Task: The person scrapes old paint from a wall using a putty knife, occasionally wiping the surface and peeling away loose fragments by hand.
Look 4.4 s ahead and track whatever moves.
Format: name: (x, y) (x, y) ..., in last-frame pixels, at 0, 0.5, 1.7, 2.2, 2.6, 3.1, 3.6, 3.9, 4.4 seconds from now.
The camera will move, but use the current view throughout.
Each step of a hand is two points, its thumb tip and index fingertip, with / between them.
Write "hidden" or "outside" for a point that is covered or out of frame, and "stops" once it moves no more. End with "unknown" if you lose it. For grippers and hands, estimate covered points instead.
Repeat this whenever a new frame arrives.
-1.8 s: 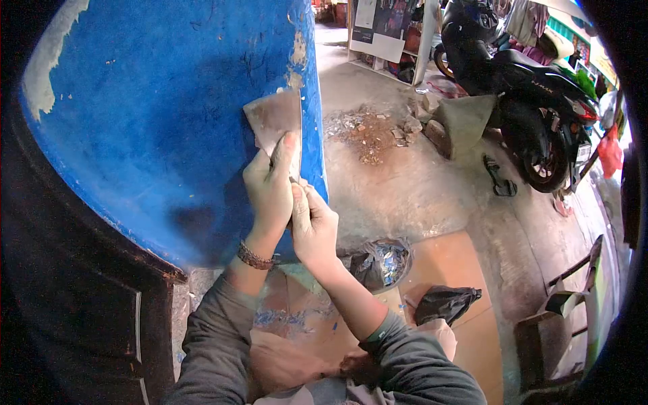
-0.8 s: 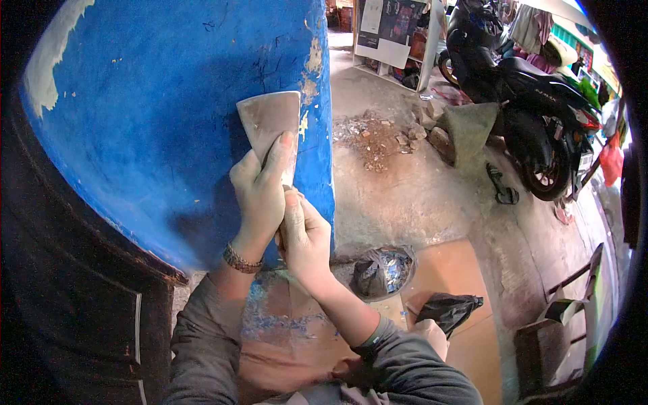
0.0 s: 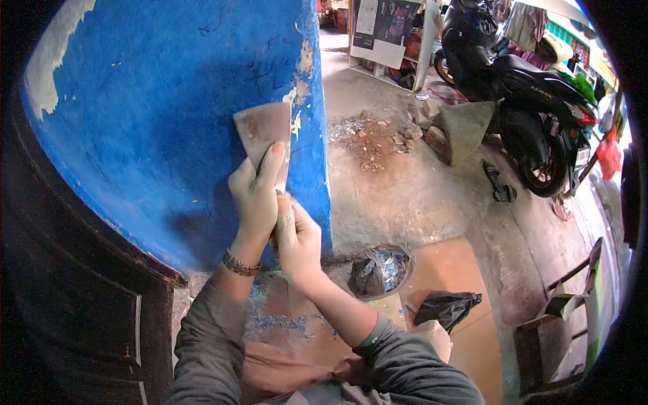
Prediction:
metal putty knife: (269, 148) (277, 162) (312, 139) (312, 133) (311, 132) (324, 144) (320, 119) (318, 149) (300, 132)
left hand: (276, 143)/(282, 155) (288, 154)/(289, 172) (318, 145)/(328, 158) (316, 138)/(325, 146) (316, 135)/(328, 147) (324, 158)/(330, 174) (317, 134)/(325, 154) (314, 166)/(321, 187) (267, 139)/(289, 147)
right hand: (282, 201)/(274, 193) (285, 210)/(278, 204) (323, 192)/(304, 195) (324, 184)/(303, 188) (325, 182)/(305, 196) (328, 199)/(310, 194) (314, 178)/(305, 173) (317, 202)/(305, 190) (338, 186)/(323, 174)

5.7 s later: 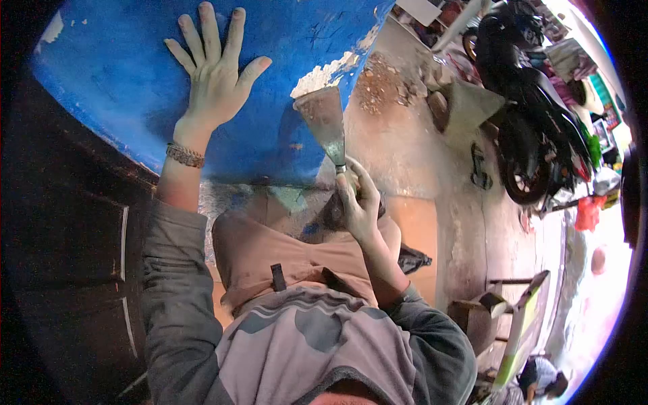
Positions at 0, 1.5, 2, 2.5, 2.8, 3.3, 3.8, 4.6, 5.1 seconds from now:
metal putty knife: (328, 132) (305, 108) (302, 116) (305, 100) (305, 134) (291, 134) (296, 103) (309, 84) (308, 97)
left hand: (269, 57)/(238, 7) (316, 116)/(323, 123) (311, 122)/(316, 137) (320, 117)/(327, 128) (312, 141)/(320, 159) (288, 145)/(302, 142) (282, 151)/(297, 157) (296, 145)/(306, 149) (300, 147)/(307, 150)
right hand: (341, 174)/(344, 154) (313, 160)/(321, 135) (308, 161)/(316, 138) (311, 156)/(314, 133) (308, 187)/(317, 159) (293, 129)/(280, 137) (305, 86)/(286, 101) (323, 68)/(302, 90) (317, 81)/(300, 100)

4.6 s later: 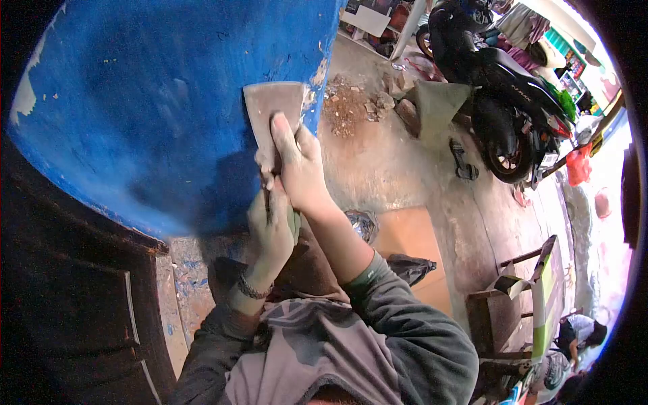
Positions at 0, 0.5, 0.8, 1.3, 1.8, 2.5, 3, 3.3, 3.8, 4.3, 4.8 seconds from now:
metal putty knife: (273, 130) (275, 143) (273, 143) (276, 131) (275, 143) (276, 144) (282, 140) (281, 148) (278, 181) (303, 159) (311, 143)
left hand: (274, 190)/(285, 191) (279, 192)/(286, 192) (271, 188)/(284, 186) (274, 183)/(287, 178) (283, 197)/(295, 201) (288, 196)/(294, 183) (293, 191)/(311, 194) (296, 195)/(311, 190) (278, 218)/(291, 218) (314, 190)/(294, 164) (340, 180)/(313, 134)
right hand: (282, 113)/(267, 138) (280, 126)/(268, 147) (278, 123)/(267, 148) (283, 115)/(272, 138) (279, 129)/(271, 153) (278, 134)/(278, 157) (279, 121)/(279, 147) (276, 134)/(281, 158) (294, 232)/(286, 214) (341, 214)/(338, 188) (355, 195)/(353, 169)

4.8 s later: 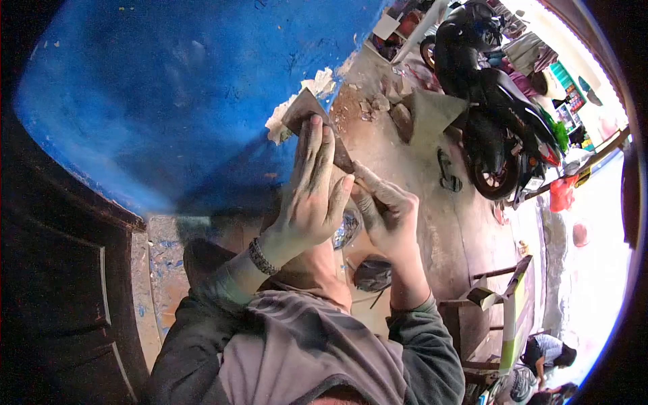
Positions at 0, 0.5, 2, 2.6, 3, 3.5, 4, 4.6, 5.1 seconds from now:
metal putty knife: (322, 134) (303, 122) (314, 146) (314, 157) (289, 158) (297, 169) (313, 154) (303, 160) (258, 152)
left hand: (347, 175)/(327, 124) (338, 171)/(311, 120) (329, 195)/(304, 149) (327, 200)/(305, 159) (322, 205)/(297, 163) (313, 203)/(288, 159) (319, 205)/(300, 155) (319, 208)/(297, 164) (296, 197)/(271, 159)
right hand: (359, 191)/(360, 165) (347, 179)/(345, 155) (354, 194)/(352, 170) (347, 201)/(348, 177) (319, 201)/(320, 178) (330, 210)/(333, 190) (341, 196)/(343, 172) (334, 207)/(335, 183) (298, 197)/(293, 172)

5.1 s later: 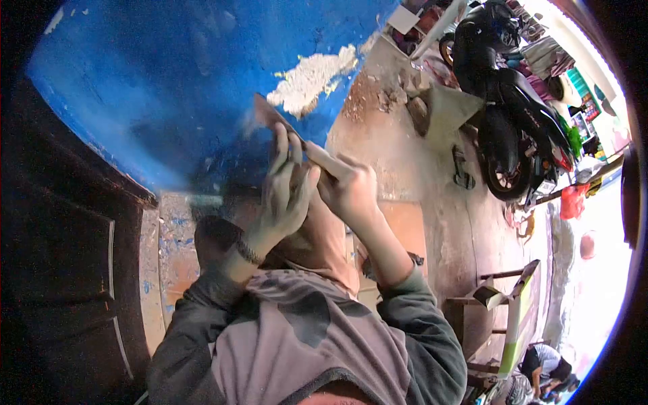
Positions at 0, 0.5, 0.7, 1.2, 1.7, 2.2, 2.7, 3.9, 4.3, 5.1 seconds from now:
metal putty knife: (279, 123) (305, 128) (306, 136) (317, 134) (299, 130) (302, 129) (314, 137) (287, 124) (290, 121) (286, 139)
left hand: (315, 168)/(292, 131) (325, 170)/(302, 128) (320, 178)/(298, 136) (337, 177)/(313, 135) (327, 178)/(309, 134) (330, 171)/(314, 124) (313, 169)/(302, 151) (289, 136)/(294, 155) (293, 133)/(295, 153) (289, 147)/(294, 163)
right hand: (316, 169)/(313, 143) (328, 166)/(331, 143) (335, 176)/(336, 155) (350, 180)/(347, 153) (331, 165)/(327, 137) (340, 170)/(334, 144) (328, 192)/(329, 180) (282, 171)/(281, 158) (283, 170)/(279, 163) (285, 178)/(276, 176)

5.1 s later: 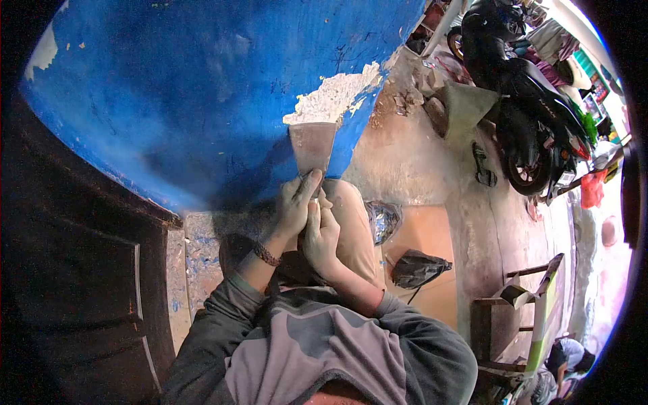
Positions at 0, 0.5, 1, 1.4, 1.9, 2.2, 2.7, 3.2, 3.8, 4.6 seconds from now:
metal putty knife: (312, 160) (313, 133) (312, 140) (317, 118) (311, 138) (312, 131) (318, 104) (339, 68) (320, 132) (323, 123)
left hand: (316, 169)/(322, 185) (317, 146)/(324, 165) (319, 148)/(325, 160) (324, 132)/(328, 153) (323, 146)/(327, 157) (324, 137)/(328, 157) (334, 110)/(337, 130) (359, 79)/(360, 105) (335, 135)/(339, 149) (342, 127)/(344, 143)
right hand: (315, 200)/(305, 197) (314, 187)/(300, 190) (317, 188)/(303, 190) (320, 174)/(301, 181) (316, 186)/(302, 190) (316, 180)/(304, 181) (322, 159)/(308, 166) (339, 138)/(316, 157) (327, 177)/(312, 175) (327, 171)/(312, 171)

